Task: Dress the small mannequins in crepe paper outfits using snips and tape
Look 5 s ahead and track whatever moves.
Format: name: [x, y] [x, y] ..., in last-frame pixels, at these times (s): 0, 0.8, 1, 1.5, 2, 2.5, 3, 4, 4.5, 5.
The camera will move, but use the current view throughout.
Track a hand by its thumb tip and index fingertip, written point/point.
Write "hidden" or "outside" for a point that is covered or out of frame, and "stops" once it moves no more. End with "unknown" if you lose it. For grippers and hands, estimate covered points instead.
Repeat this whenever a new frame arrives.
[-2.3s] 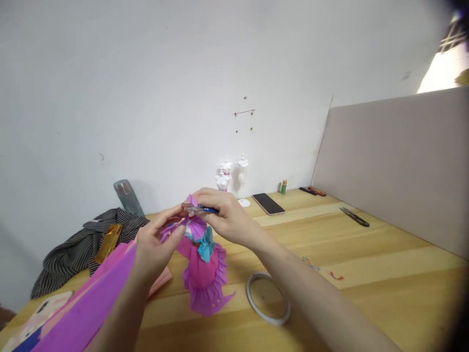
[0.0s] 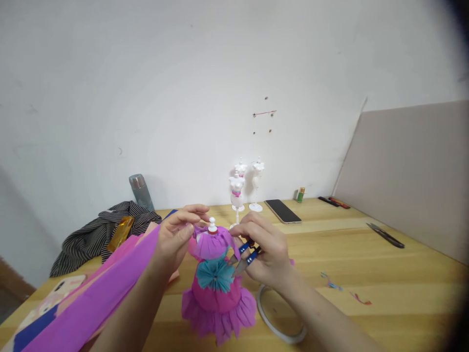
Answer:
small mannequin in pink and purple crepe paper dress: [216, 279] [216, 277] [217, 278] [217, 277] [219, 277] [219, 277] [220, 279] [222, 283] [222, 290] [218, 287]
blue-handled thread snips: [245, 255] [245, 250] [246, 249] [242, 260] [251, 269] [254, 227] [232, 220] [241, 218] [240, 226] [234, 226]
long purple crepe paper scrap: hidden hidden hidden hidden [244, 252] [241, 214] [221, 215] [230, 212] [229, 221] [226, 219]
left hand: [196, 226]/[198, 225] [196, 230]/[202, 234] [196, 230]/[205, 235] [194, 229]/[206, 233] [198, 231]/[206, 235] [199, 231]/[207, 235] [189, 234]/[196, 234] [201, 217]/[210, 222] [205, 227]/[210, 218] [201, 226]/[208, 219]
right hand: [238, 234]/[231, 240] [237, 232]/[227, 226] [243, 231]/[230, 231] [243, 237]/[231, 235] [245, 241]/[235, 241] [227, 219]/[225, 221] [213, 224]/[220, 230] [221, 224]/[230, 235] [217, 235]/[212, 243] [210, 233]/[210, 243]

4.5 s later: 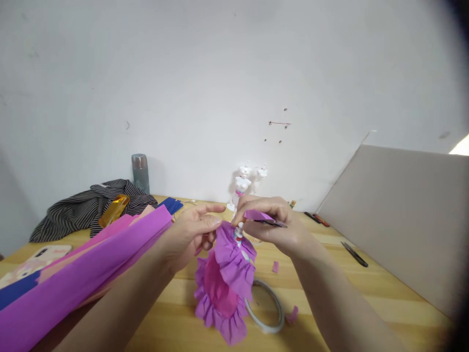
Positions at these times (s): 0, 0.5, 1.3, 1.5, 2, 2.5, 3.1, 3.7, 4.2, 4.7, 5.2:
small mannequin in pink and purple crepe paper dress: [228, 278] [225, 275] [225, 270] [225, 270] [225, 270] [225, 270] [225, 270] [225, 270] [225, 277] [235, 242] [255, 254]
blue-handled thread snips: [269, 222] [263, 221] [276, 283] [281, 301] [343, 274] [358, 242] [364, 242] [347, 244] [253, 234] [272, 212] [283, 216]
long purple crepe paper scrap: [258, 215] [256, 213] [271, 273] [270, 287] outside hidden hidden [293, 273] stops
left hand: [227, 217]/[223, 210] [223, 215]/[223, 210] [200, 200]/[204, 205] [266, 313]/[276, 308] outside unknown
right hand: [242, 226]/[238, 233] [235, 223]/[234, 233] [267, 263]/[259, 266] [281, 279]/[272, 289] [336, 269]/[332, 280] [339, 236]/[352, 249] [352, 237]/[356, 247] [301, 234]/[295, 232] [235, 231]/[244, 242] [253, 209]/[254, 214] [259, 216]/[262, 218]

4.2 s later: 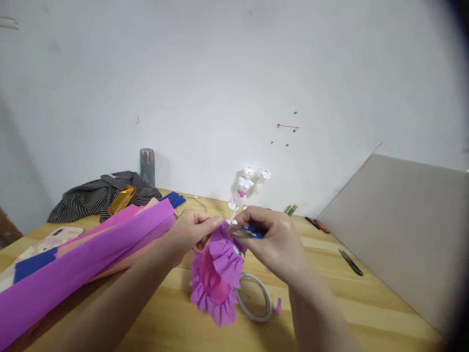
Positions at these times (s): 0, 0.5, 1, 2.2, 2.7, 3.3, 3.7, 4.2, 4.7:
small mannequin in pink and purple crepe paper dress: [220, 268] [232, 238] [249, 251] [242, 243] [242, 242] [241, 245] [237, 231] [231, 220] [232, 220]
blue-handled thread snips: [248, 232] [269, 213] [279, 218] [284, 212] [285, 208] [293, 213] [292, 210] [270, 216] [268, 218]
left hand: [228, 217]/[207, 239] [241, 211]/[220, 229] [259, 232]/[241, 250] [229, 225]/[228, 222] [240, 233]/[239, 231] [247, 234]/[247, 225] [240, 226]/[238, 217] [230, 218]/[232, 211] [230, 217]/[230, 212]
right hand: [232, 227]/[239, 238] [251, 209]/[251, 214] [256, 216]/[259, 218] [261, 210]/[260, 210] [262, 205]/[260, 206] [267, 208]/[263, 201] [270, 206]/[263, 209] [252, 215]/[257, 218] [250, 214]/[257, 218]

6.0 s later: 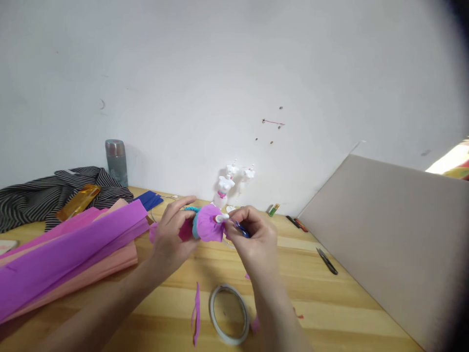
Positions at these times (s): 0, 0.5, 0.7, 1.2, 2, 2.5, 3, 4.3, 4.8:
small mannequin in pink and purple crepe paper dress: [203, 226] [202, 223] [202, 222] [203, 224] [200, 224] [197, 224] [197, 223] [193, 220] [192, 221]
blue-handled thread snips: [241, 228] [246, 229] [245, 229] [252, 229] [242, 250] [233, 255] [244, 241] [248, 247] [244, 245]
left hand: [200, 225]/[198, 219] [195, 223]/[196, 219] [195, 222]/[196, 218] [197, 226]/[197, 222] [197, 223]/[197, 223] [197, 221]/[196, 221] [192, 219]/[192, 220] [191, 219]/[188, 216] [195, 217]/[191, 215]
right hand: [225, 223]/[233, 231] [227, 224]/[235, 232] [225, 223]/[235, 233] [227, 224]/[236, 233] [218, 235]/[225, 247] [212, 237]/[217, 246] [218, 234]/[222, 240] [218, 234]/[224, 243] [214, 236]/[218, 245]

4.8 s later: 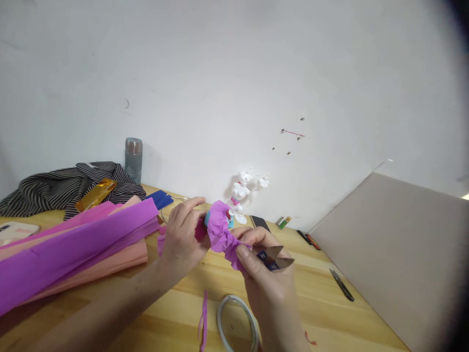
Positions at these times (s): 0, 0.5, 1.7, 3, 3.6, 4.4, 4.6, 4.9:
small mannequin in pink and purple crepe paper dress: [213, 226] [213, 225] [214, 230] [218, 249] [218, 257] stops
blue-handled thread snips: [271, 259] [278, 263] [281, 245] [270, 245] [266, 243] [267, 246] stops
left hand: [213, 221]/[210, 220] [210, 223]/[210, 221] [212, 230]/[215, 222] [217, 236]/[222, 225] [212, 241]/[221, 226] [200, 229]/[213, 223] [206, 229]/[226, 223] [208, 227]/[230, 229]
right hand: [239, 245]/[241, 254] [242, 242]/[249, 252] [250, 235]/[253, 242] [244, 236]/[251, 246] stops

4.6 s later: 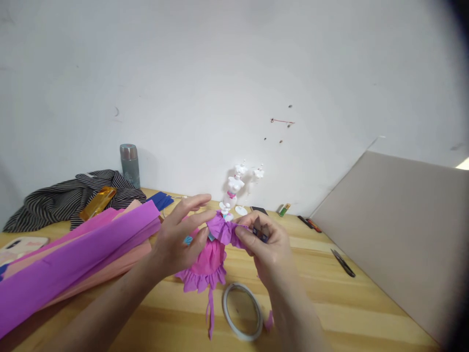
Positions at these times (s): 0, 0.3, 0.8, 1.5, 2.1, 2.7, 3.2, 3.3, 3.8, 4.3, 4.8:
left hand: [201, 224]/[217, 216] [202, 222]/[221, 222] [204, 225]/[221, 225] [207, 226]/[223, 225] [209, 232]/[225, 224] [211, 227]/[225, 222] [205, 226]/[223, 227] [206, 228]/[226, 225] [208, 226]/[219, 225] [207, 225]/[219, 226] [205, 222]/[213, 225]
right hand: [236, 226]/[240, 235] [236, 226]/[241, 234] [236, 226]/[241, 235] [244, 222]/[249, 229] [239, 219]/[248, 224] [234, 220]/[250, 227] [236, 221]/[250, 229] stops

